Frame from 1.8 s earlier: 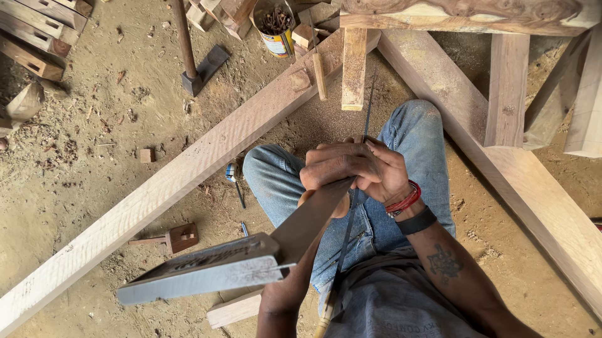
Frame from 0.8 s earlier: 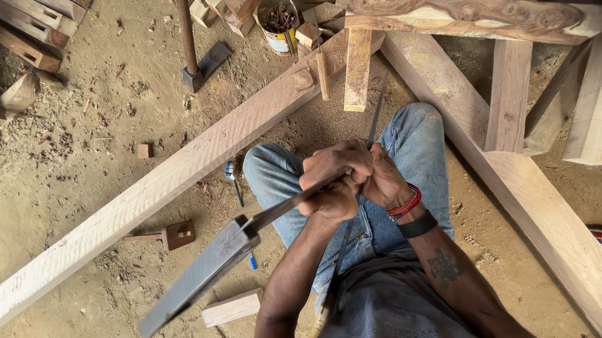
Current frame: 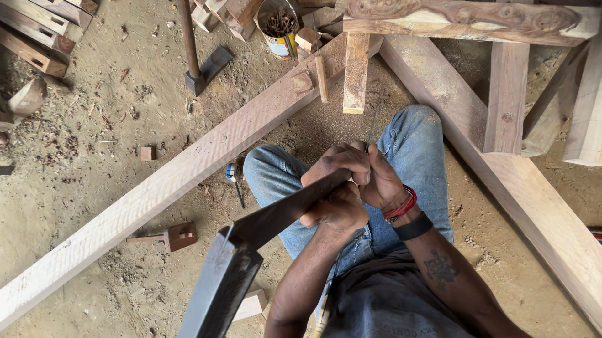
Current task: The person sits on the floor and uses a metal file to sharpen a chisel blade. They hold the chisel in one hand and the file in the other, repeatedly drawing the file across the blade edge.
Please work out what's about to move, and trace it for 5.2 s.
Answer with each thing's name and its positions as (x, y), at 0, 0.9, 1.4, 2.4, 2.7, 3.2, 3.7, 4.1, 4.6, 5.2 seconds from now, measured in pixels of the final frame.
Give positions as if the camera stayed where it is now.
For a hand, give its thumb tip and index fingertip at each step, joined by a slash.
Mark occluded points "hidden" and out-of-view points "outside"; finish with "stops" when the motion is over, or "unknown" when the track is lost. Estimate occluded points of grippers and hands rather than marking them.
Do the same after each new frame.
metal try square: (259, 227) (217, 250) (224, 233) (249, 267) (247, 240) (214, 257) (209, 264) (223, 264) (260, 249) (267, 246)
left hand: (304, 232)/(365, 176) (290, 259)/(314, 184) (290, 244)/(319, 180) (289, 260)/(321, 198) (321, 207)/(336, 179) (257, 244)/(334, 168) (265, 232)/(355, 178) (272, 229)/(359, 174) (303, 210)/(373, 176) (306, 233)/(364, 173)
right hand: (375, 145)/(358, 154) (373, 142)/(362, 165) (372, 141)/(356, 163) (354, 161)/(345, 152) (363, 156)/(351, 147) (369, 153)/(360, 158) (371, 154)/(352, 146) (370, 152)/(349, 146) (371, 150)/(351, 148) (382, 146)/(361, 154)

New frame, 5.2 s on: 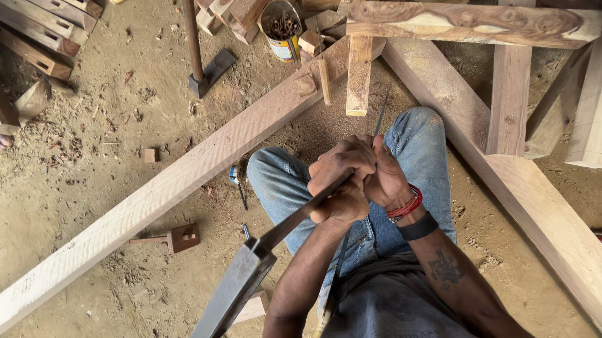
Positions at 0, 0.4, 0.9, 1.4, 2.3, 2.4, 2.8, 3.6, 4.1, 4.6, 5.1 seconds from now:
metal try square: (271, 238) (275, 231) (216, 247) (216, 248) (222, 245) (227, 240) (245, 247) (233, 240) (199, 236) (235, 252) (253, 247)
left hand: (310, 226)/(368, 168) (317, 229)/(364, 170) (276, 244)/(339, 170) (298, 258)/(322, 181) (296, 251)/(323, 182) (298, 250)/(325, 181) (313, 193)/(328, 181) (292, 247)/(344, 175) (261, 222)/(356, 162) (277, 221)/(372, 169) (329, 202)/(369, 169)
right hand: (386, 143)/(364, 151) (383, 143)/(374, 160) (378, 132)/(365, 160) (379, 134)/(365, 159) (380, 142)/(360, 158) (379, 134)/(364, 161) (373, 151)/(361, 152) (374, 151)/(356, 149) (380, 149)/(357, 142) (381, 150)/(360, 136) (380, 143)/(359, 149)

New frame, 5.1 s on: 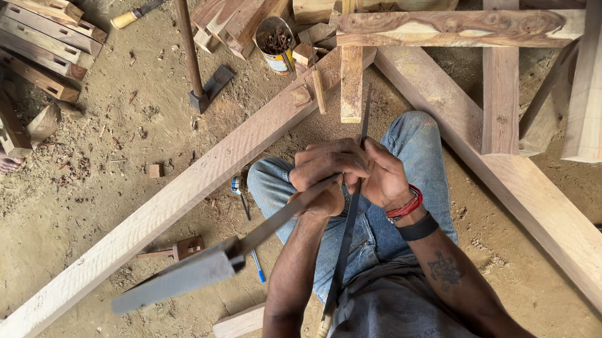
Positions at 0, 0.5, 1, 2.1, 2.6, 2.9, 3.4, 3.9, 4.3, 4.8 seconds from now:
metal try square: (249, 242) (244, 221) (231, 200) (270, 278) (240, 258) (252, 247) (286, 267) (283, 270) (251, 257) (256, 249)
left hand: (318, 196)/(360, 166) (302, 219)/(355, 157) (290, 215)/(355, 158) (294, 233)/(383, 176) (280, 213)/(368, 175) (289, 199)/(367, 176) (299, 220)/(367, 180) (287, 228)/(363, 183) (324, 197)/(362, 167) (307, 234)/(350, 163)

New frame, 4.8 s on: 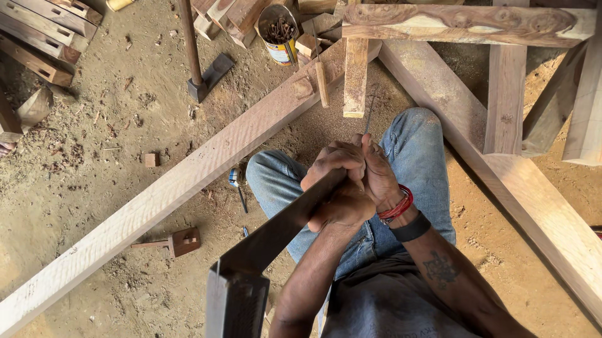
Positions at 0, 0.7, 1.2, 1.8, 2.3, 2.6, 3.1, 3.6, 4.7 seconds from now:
metal try square: (259, 249) (229, 256) (201, 230) (221, 226) (299, 265) (282, 258) (271, 270) (234, 249) (239, 224)
left hand: (312, 235)/(356, 163) (289, 247)/(347, 162) (280, 239)/(318, 171) (298, 231)/(314, 168) (331, 252)/(351, 182) (325, 246)/(350, 175) (273, 246)/(363, 161) (280, 210)/(367, 156) (297, 206)/(367, 155)
right hand: (369, 141)/(363, 158) (375, 132)/(358, 145) (374, 133)/(358, 152) (368, 145)/(355, 149) (367, 154)/(350, 146) (369, 150)/(349, 142) (376, 138)/(356, 133) (380, 143)/(355, 136) (383, 131)/(361, 141)

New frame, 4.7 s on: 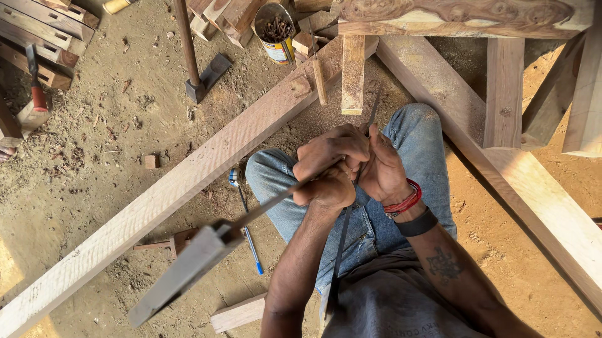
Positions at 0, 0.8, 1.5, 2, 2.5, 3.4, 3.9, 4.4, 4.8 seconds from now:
metal try square: (235, 225) (250, 223) (203, 229) (205, 209) (238, 242) (277, 260) (223, 261) (226, 264) (228, 273)
left hand: (292, 206)/(361, 154) (301, 212)/(362, 152) (295, 234)/(325, 164) (293, 226)/(320, 161) (313, 242)/(328, 171) (326, 258)/(352, 178) (270, 235)/(365, 153) (279, 223)/(364, 167) (279, 222)/(366, 165)
right hand: (379, 130)/(358, 140) (376, 129)/(360, 148) (377, 132)/(363, 150) (376, 137)/(358, 142) (367, 143)/(356, 140) (376, 143)/(361, 154) (380, 139)/(358, 140) (377, 144)/(350, 141) (378, 140)/(367, 137)

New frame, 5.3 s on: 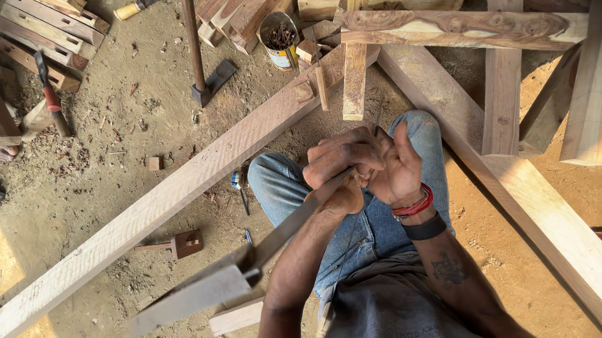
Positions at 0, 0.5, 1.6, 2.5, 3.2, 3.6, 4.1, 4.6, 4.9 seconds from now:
metal try square: (261, 253) (264, 249) (195, 206) (197, 216) (204, 203) (227, 221) (267, 248) (267, 272) (162, 186)
left hand: (315, 210)/(381, 158) (321, 224)/(371, 157) (274, 234)/(332, 155) (270, 227)/(313, 166) (272, 205)/(310, 162) (322, 160)/(337, 156) (350, 167)/(363, 169) (323, 206)/(361, 186) (301, 213)/(354, 138)
right hand: (405, 132)/(366, 141) (379, 141)/(362, 141) (387, 139)/(370, 156) (383, 137)/(363, 142) (381, 134)/(366, 141) (384, 132)/(375, 153) (387, 137)/(370, 148) (389, 137)/(372, 150) (387, 138)/(371, 145)

